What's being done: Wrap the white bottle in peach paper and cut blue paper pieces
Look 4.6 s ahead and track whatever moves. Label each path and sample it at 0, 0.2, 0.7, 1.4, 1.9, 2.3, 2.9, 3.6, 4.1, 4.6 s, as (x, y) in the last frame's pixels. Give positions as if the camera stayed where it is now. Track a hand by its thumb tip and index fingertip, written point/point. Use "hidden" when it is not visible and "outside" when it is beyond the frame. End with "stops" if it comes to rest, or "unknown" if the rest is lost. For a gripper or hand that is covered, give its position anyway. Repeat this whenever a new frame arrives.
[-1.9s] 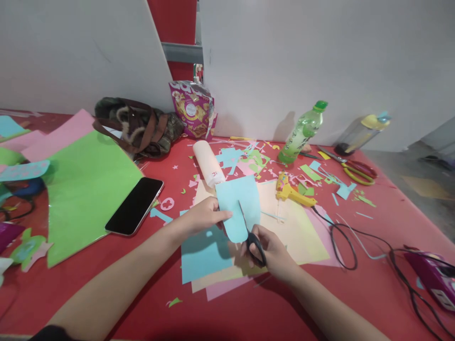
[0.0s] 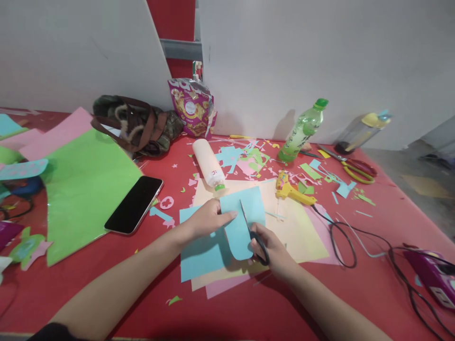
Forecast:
black-handled scissors: (253, 237) (252, 237) (252, 236) (253, 234) (261, 225) (267, 220) (281, 217) (284, 215) (271, 215) (262, 216)
light blue paper piece: (238, 222) (238, 222) (238, 231) (239, 236) (238, 222) (247, 213) (262, 207) (264, 205) (242, 221) (236, 228)
left hand: (239, 213)/(239, 222) (239, 213)/(236, 223) (240, 218)/(241, 224) (242, 221)/(236, 231) (240, 211)/(239, 218) (243, 213)/(241, 213) (247, 213)/(246, 202) (249, 208)/(248, 201) (228, 218)/(234, 208) (227, 221)/(229, 213)
right hand: (251, 240)/(253, 242) (249, 241)/(255, 242) (251, 241)/(255, 241) (250, 237)/(255, 241) (260, 228)/(264, 229) (254, 228)/(270, 222) (270, 223)/(287, 218) (272, 220)/(289, 217) (264, 226)/(276, 216) (262, 229)/(265, 220)

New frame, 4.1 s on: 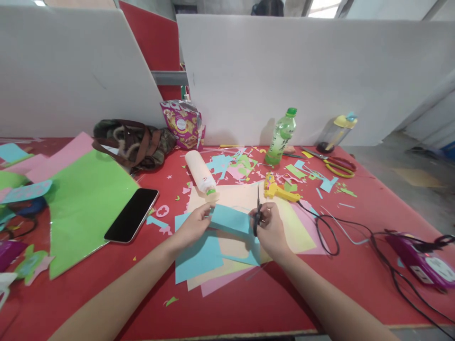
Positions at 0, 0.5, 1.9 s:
black-handled scissors: (257, 211) (250, 214) (245, 225)
light blue paper piece: (231, 220) (227, 227) (229, 232)
left hand: (218, 218)/(224, 209) (218, 221)/(220, 214) (231, 231)/(235, 234)
right hand: (252, 222)/(261, 212) (251, 226)/(253, 217) (238, 229)/(250, 226)

